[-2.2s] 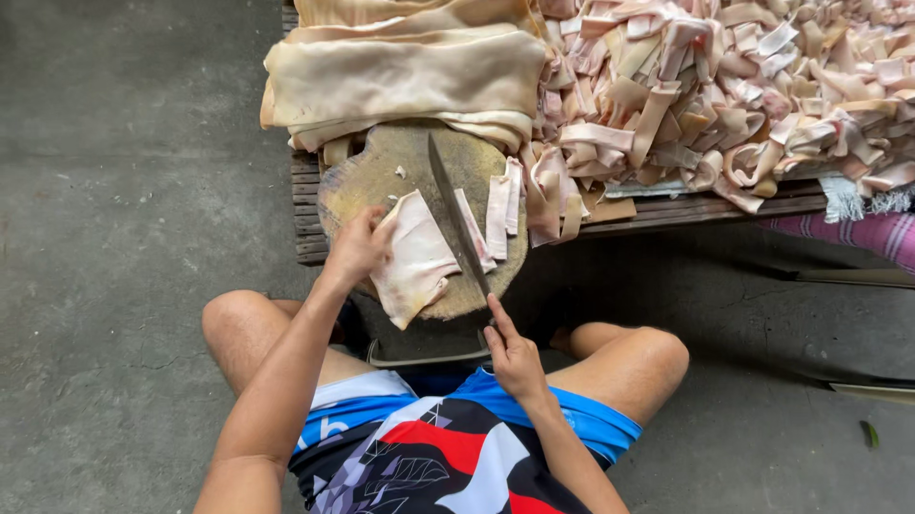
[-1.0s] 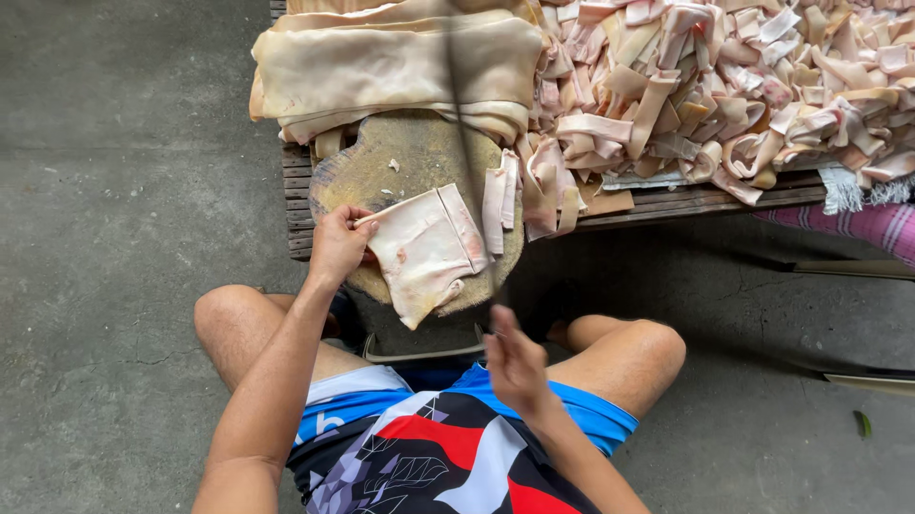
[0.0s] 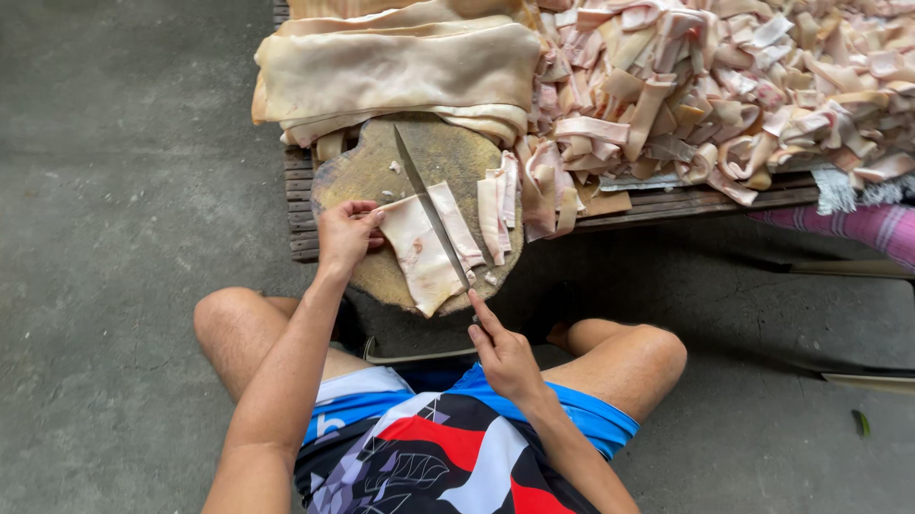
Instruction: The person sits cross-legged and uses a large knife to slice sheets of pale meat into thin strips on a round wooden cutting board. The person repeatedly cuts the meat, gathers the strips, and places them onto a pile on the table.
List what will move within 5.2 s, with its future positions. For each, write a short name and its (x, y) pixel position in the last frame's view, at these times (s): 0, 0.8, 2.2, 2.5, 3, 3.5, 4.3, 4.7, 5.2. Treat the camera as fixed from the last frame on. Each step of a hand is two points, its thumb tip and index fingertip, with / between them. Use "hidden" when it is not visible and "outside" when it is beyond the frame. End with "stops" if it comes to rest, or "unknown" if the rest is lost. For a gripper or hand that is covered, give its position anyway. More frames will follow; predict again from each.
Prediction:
large knife: (436, 226) (443, 217) (416, 243) (450, 212) (429, 241) (582, 231) (621, 232) (637, 234) (615, 227)
squarish piece of pale pork skin: (426, 247) (415, 252) (415, 259) (410, 261) (375, 242) (468, 259) hidden hidden hidden
bunch of cut pork skin strips: (496, 208) (496, 208) (496, 208) (496, 208) (464, 219) (486, 222) (559, 129) (619, 80) hidden
left hand: (381, 213)/(378, 208) (371, 210)/(371, 204) (386, 218)/(381, 215) (382, 247)/(384, 233) (375, 238)/(375, 229) (426, 274)/(523, 240) (544, 135)/(564, 106) (612, 105)/(605, 97) (548, 167)/(536, 172)
right hand: (474, 333)/(476, 291) (475, 330)/(477, 290) (461, 355)/(461, 313) (489, 364)/(496, 318) (477, 359)/(478, 317) (573, 337)/(595, 301) (596, 322)/(616, 296) (603, 317)/(625, 295) (591, 320)/(615, 293)

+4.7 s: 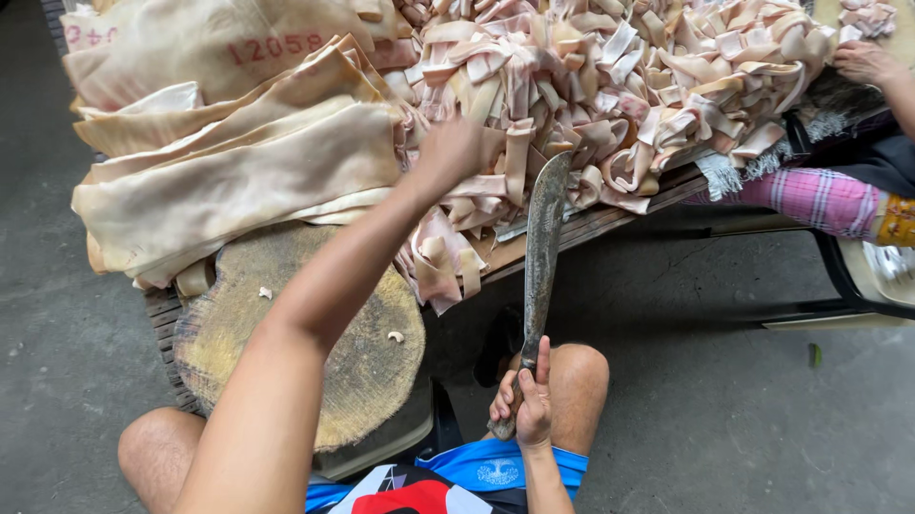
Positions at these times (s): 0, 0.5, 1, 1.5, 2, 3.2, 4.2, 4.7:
large knife: (540, 271) (516, 272) (535, 281) (497, 281) (532, 271) (399, 331) (345, 324) (346, 330)
irregular pink piece of pork skin: (440, 261) (439, 251) (448, 252) (331, 336) (322, 328) (319, 324) (318, 338) (305, 339)
left hand: (480, 141)/(472, 131) (436, 217)/(427, 220) (444, 223)/(427, 204) (295, 337)/(245, 310) (476, 287)/(487, 273) (238, 332)/(237, 328) (222, 378)/(227, 364) (231, 372)/(235, 358)
right hand: (526, 371)/(544, 337) (514, 377)/(533, 339) (524, 384)/(543, 349) (506, 385)/(519, 345) (519, 381)/(539, 345) (446, 433)/(445, 384) (411, 444)/(404, 417) (415, 440)/(406, 400)

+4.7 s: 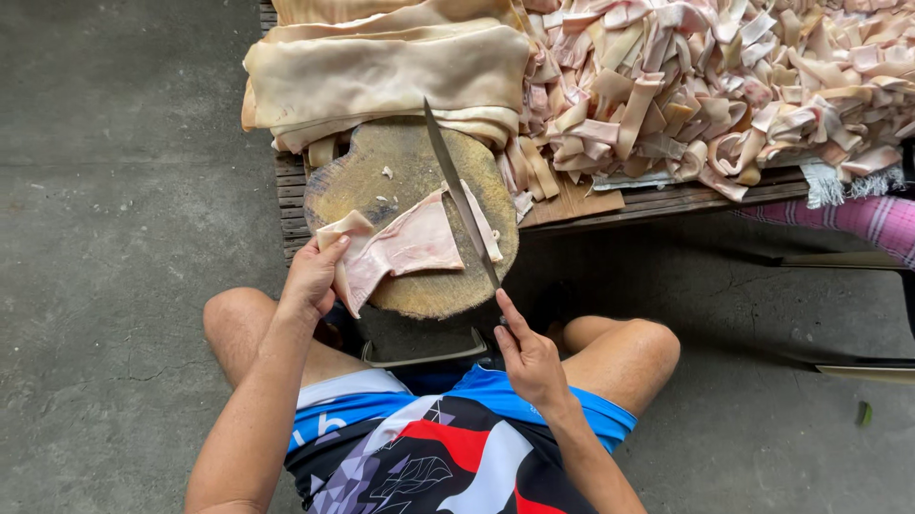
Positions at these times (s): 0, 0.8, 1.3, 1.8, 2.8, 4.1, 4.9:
large knife: (467, 214) (448, 190) (505, 177) (452, 214) (469, 232) (466, 212) (555, 173)
irregular pink piece of pork skin: (396, 246) (392, 245) (384, 253) (378, 256) (389, 231) (410, 252) (412, 243)
left hand: (345, 237)/(348, 229) (339, 241)/(342, 231) (344, 238)/(351, 230) (348, 238)/(355, 228) (378, 273)/(376, 253) (384, 291)/(385, 261) (391, 292)/(389, 263)
right hand: (499, 332)/(503, 291) (487, 335)/(495, 297) (520, 353)/(538, 309) (488, 337)/(491, 293) (500, 329)/(504, 290) (489, 315)/(494, 275) (517, 358)/(550, 327)

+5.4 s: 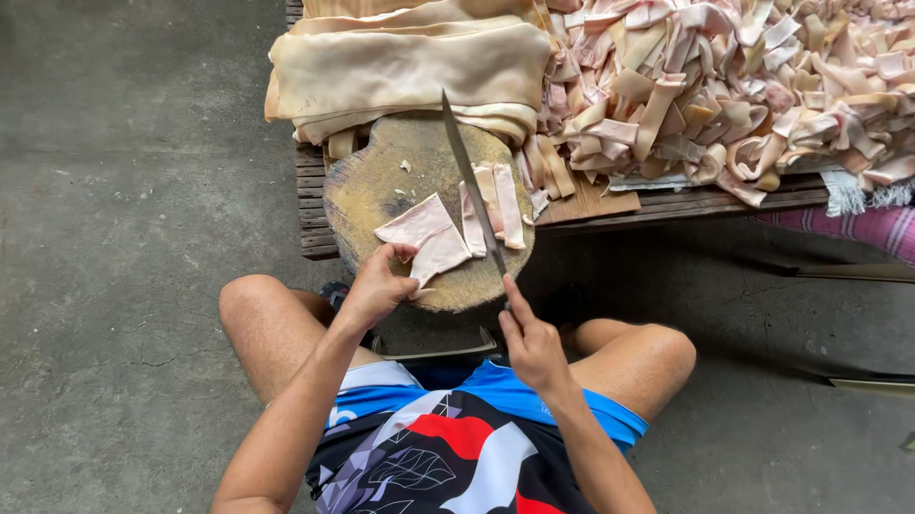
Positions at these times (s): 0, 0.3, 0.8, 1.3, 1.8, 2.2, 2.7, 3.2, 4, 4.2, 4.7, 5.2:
large knife: (476, 200) (443, 231) (443, 226) (505, 168) (461, 175) (413, 238) (449, 215) (433, 235) (403, 245) (406, 233) (412, 246) (472, 207)
irregular pink piece of pork skin: (425, 240) (428, 243) (422, 241) (423, 239) (418, 237) (410, 249) (407, 257) (398, 274) (412, 266) stops
left hand: (416, 282)/(415, 255) (418, 286)/(410, 260) (414, 288)/(408, 264) (431, 304)/(409, 282) (409, 287)/(406, 281) (405, 282)/(400, 276) (396, 293)/(393, 281) (372, 268)/(371, 252) (397, 295)/(392, 281) (397, 296)/(395, 283) (390, 293)/(390, 281) (384, 252)/(386, 233)
right hand: (503, 318)/(507, 278) (475, 334)/(479, 293) (477, 331)/(482, 296) (510, 352)/(532, 322) (503, 337)/(511, 287) (457, 336)/(455, 299) (490, 328)/(491, 288) (480, 342)/(478, 301) (457, 352)/(454, 314) (464, 353)/(462, 313) (466, 351)/(462, 313) (505, 345)/(513, 301)

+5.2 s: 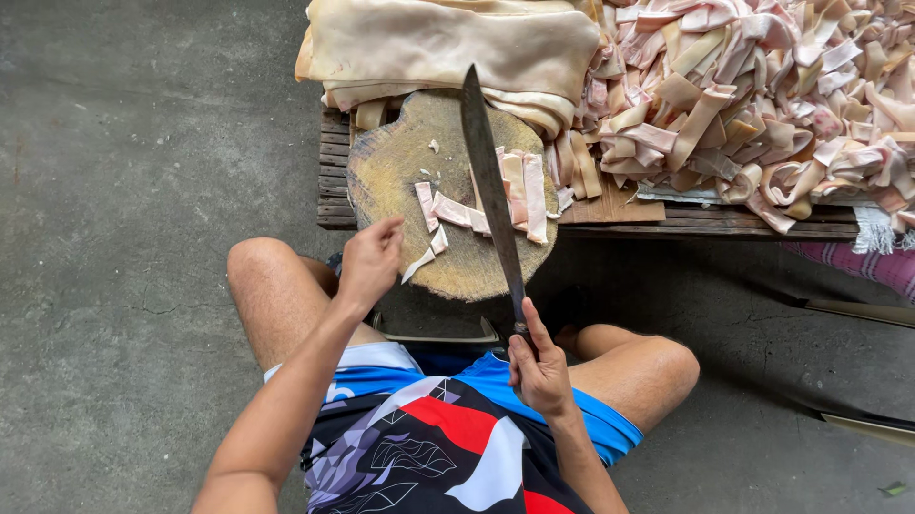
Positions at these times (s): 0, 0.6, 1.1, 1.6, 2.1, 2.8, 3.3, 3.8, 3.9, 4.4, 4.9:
large knife: (495, 200) (511, 257) (446, 316) (518, 268) (453, 240) (557, 226) (616, 243) (618, 243) (625, 241) (726, 243) (610, 213)
bunch of short pork skin strips: (508, 197) (508, 197) (508, 197) (511, 199) (513, 195) (503, 201) (518, 203) (473, 200) (476, 187) (781, 49) hidden
left hand: (400, 236)/(403, 217) (403, 203)/(395, 203) (372, 227)/(377, 218) (414, 226)/(415, 216) (382, 252)/(379, 236) (456, 222)/(459, 216) (449, 225)/(550, 229) (463, 215)/(478, 212) (486, 201)/(495, 190) (800, 43)/(786, 19) (444, 208)/(467, 200)
right hand: (513, 343)/(526, 299) (531, 379)/(547, 330) (530, 407)/(521, 366) (556, 379)/(562, 333) (496, 373)/(501, 330) (560, 352)/(579, 310) (588, 343)/(617, 311) (597, 346)/(622, 314) (603, 345)/(628, 313) (667, 337)/(706, 313) (601, 332)/(626, 295)

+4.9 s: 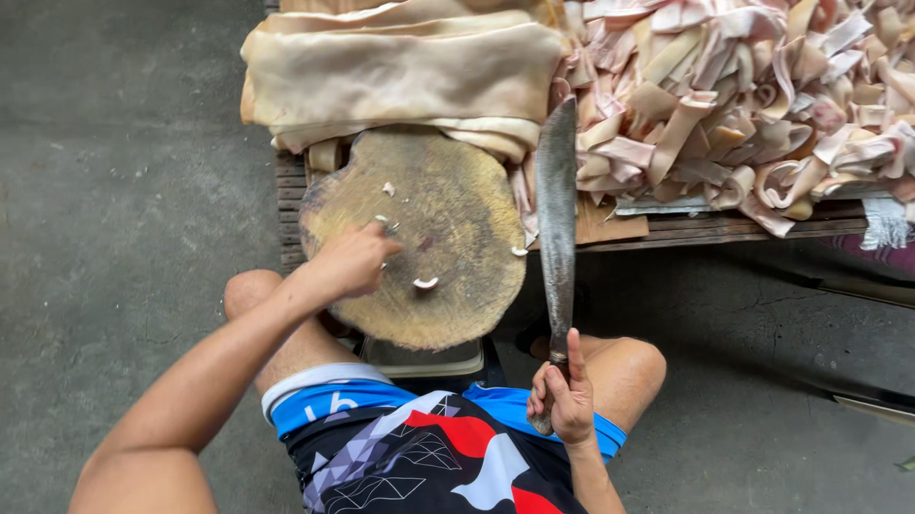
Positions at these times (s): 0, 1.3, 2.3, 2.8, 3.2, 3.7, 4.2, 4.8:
large knife: (558, 243) (644, 250) (502, 267) (518, 265) (643, 258) (519, 251) (462, 227) (473, 243)
long sheet of pale pork skin: (402, 74) (402, 74) (408, 84) (475, 17) (454, 120) (431, 233) (427, 233) (436, 234)
left hand: (378, 257)/(404, 243) (555, 190)/(547, 190) (316, 96)/(281, 51) outside unknown
right hand: (553, 372)/(577, 331) (584, 378)/(621, 347) (507, 369)/(523, 329) (523, 361)/(539, 321) (602, 369)/(634, 335) (524, 372)/(541, 328) (508, 347)/(511, 301) (514, 349)/(517, 311)

